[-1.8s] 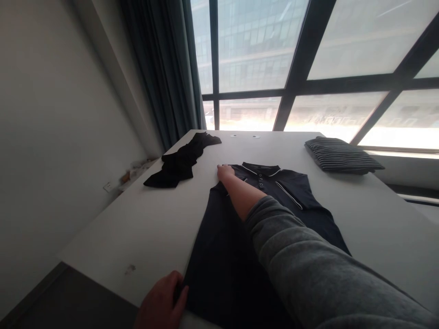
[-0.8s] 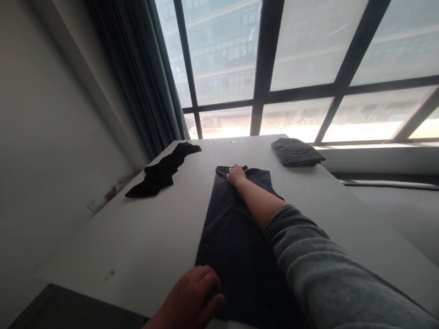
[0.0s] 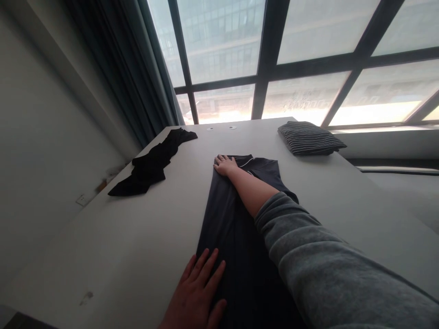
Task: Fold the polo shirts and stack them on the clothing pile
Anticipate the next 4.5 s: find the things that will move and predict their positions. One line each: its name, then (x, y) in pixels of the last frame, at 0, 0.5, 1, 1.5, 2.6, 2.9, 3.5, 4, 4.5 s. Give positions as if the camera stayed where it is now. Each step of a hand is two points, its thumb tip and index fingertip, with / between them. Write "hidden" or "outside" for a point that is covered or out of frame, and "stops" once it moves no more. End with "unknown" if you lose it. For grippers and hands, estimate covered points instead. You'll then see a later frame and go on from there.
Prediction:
navy polo shirt with white trim: (241, 224) (247, 226) (253, 233) (252, 232) (241, 229) (236, 229) (236, 234) stops
left hand: (217, 298)/(227, 263) (212, 305)/(227, 278) outside outside (237, 316)/outside outside outside outside outside
right hand: (213, 165)/(215, 158) (233, 157)/(232, 150) (272, 166)/(268, 162) (269, 166)/(267, 161) (248, 160)/(243, 158) (242, 163)/(241, 159) (245, 163)/(245, 155) (235, 204)/(234, 199) (236, 193)/(234, 192)

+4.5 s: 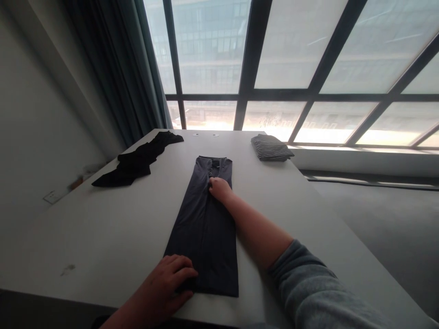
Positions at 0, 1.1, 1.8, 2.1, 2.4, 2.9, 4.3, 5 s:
navy polo shirt with white trim: (208, 217) (204, 216) (204, 221) (203, 214) (209, 199) (209, 199) (210, 198) (209, 195)
left hand: (183, 289)/(196, 277) (158, 261)/(173, 262) (164, 262)/(181, 256) (175, 249)/(181, 247) (188, 205)/(189, 204) (185, 205)/(183, 205) (205, 200)/(207, 190) (188, 231)/(206, 228)
right hand: (212, 186)/(210, 185) (229, 303)/(214, 271) (235, 279)/(222, 270) (235, 259)/(233, 261) (231, 204)/(230, 208) (229, 207)/(231, 207) (222, 201)/(220, 188) (225, 233)/(216, 224)

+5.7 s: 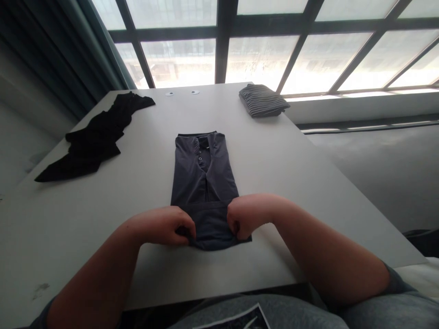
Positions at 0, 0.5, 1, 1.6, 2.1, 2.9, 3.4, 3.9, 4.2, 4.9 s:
navy polo shirt with white trim: (206, 189) (207, 201) (207, 202) (208, 204) (207, 199) (207, 213) (208, 214) (208, 213) (208, 214) (208, 210)
left hand: (185, 242)/(194, 243) (181, 167)/(179, 159) (180, 142)/(179, 134) (183, 138)/(185, 137) (185, 139)/(173, 122) (183, 188)/(195, 179) (177, 172)/(179, 161) (188, 183)/(183, 166) (181, 176)/(177, 165) (186, 180)/(185, 168)
right hand: (244, 237)/(242, 240) (223, 162)/(221, 155) (224, 143)/(218, 142) (225, 128)/(216, 135) (221, 137)/(224, 118) (233, 178)/(219, 170) (231, 163)/(224, 153) (220, 178)/(219, 161) (220, 178)/(224, 157) (223, 173)/(220, 157)

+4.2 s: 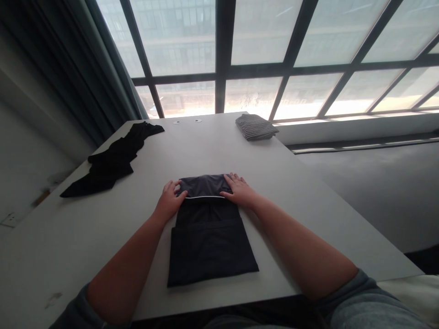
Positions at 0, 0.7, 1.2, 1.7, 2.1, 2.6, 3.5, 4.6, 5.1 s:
navy polo shirt with white trim: (210, 228) (209, 223) (209, 222) (210, 220) (213, 212) (208, 205) (202, 195) (207, 194) (206, 195)
left hand: (186, 192)/(182, 182) (190, 195)/(189, 185) (188, 197)/(190, 189) (196, 203)/(196, 194) (216, 263)/(229, 248) (180, 231)/(195, 221) (182, 207)/(181, 198) (181, 184)/(181, 183) (200, 190)/(202, 180)
right hand: (220, 194)/(224, 175) (223, 189)/(220, 175) (222, 188)/(220, 176) (224, 186)/(221, 173) (224, 184)/(223, 172) (224, 185)/(222, 175) (224, 186)/(225, 190) (231, 177)/(231, 182) (213, 189)/(210, 176)

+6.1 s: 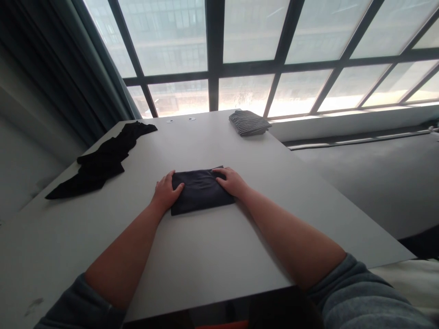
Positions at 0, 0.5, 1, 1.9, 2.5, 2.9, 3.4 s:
navy polo shirt with white trim: (202, 191) (198, 199) (201, 206) (199, 207) (199, 205) (200, 207) (192, 204)
left hand: (182, 183)/(176, 171) (179, 181)/(174, 170) (179, 187)/(176, 181) (175, 187)/(171, 182) (174, 187)/(171, 183) (175, 187)/(172, 185) (170, 184)/(166, 182)
right hand: (217, 178)/(212, 171) (216, 182)/(209, 172) (217, 188)/(212, 184) (217, 189)/(211, 186) (218, 187)/(211, 185) (217, 186)/(212, 186) (215, 190)/(208, 182)

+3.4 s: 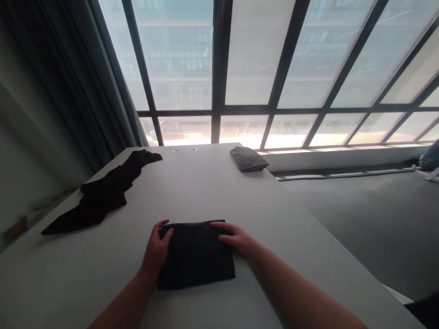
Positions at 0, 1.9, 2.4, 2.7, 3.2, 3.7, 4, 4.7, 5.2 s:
navy polo shirt with white trim: (196, 255) (248, 151) (251, 154) stops
left hand: (173, 226)/(168, 220) (178, 227)/(179, 227) (179, 228)/(179, 229) (180, 230)/(181, 231) (184, 230)/(185, 231) (184, 232)/(186, 233) (184, 231)/(186, 233) (181, 233)/(185, 231) (119, 206)/(118, 197)
right hand: (218, 238)/(210, 224) (255, 151)/(255, 150) unknown

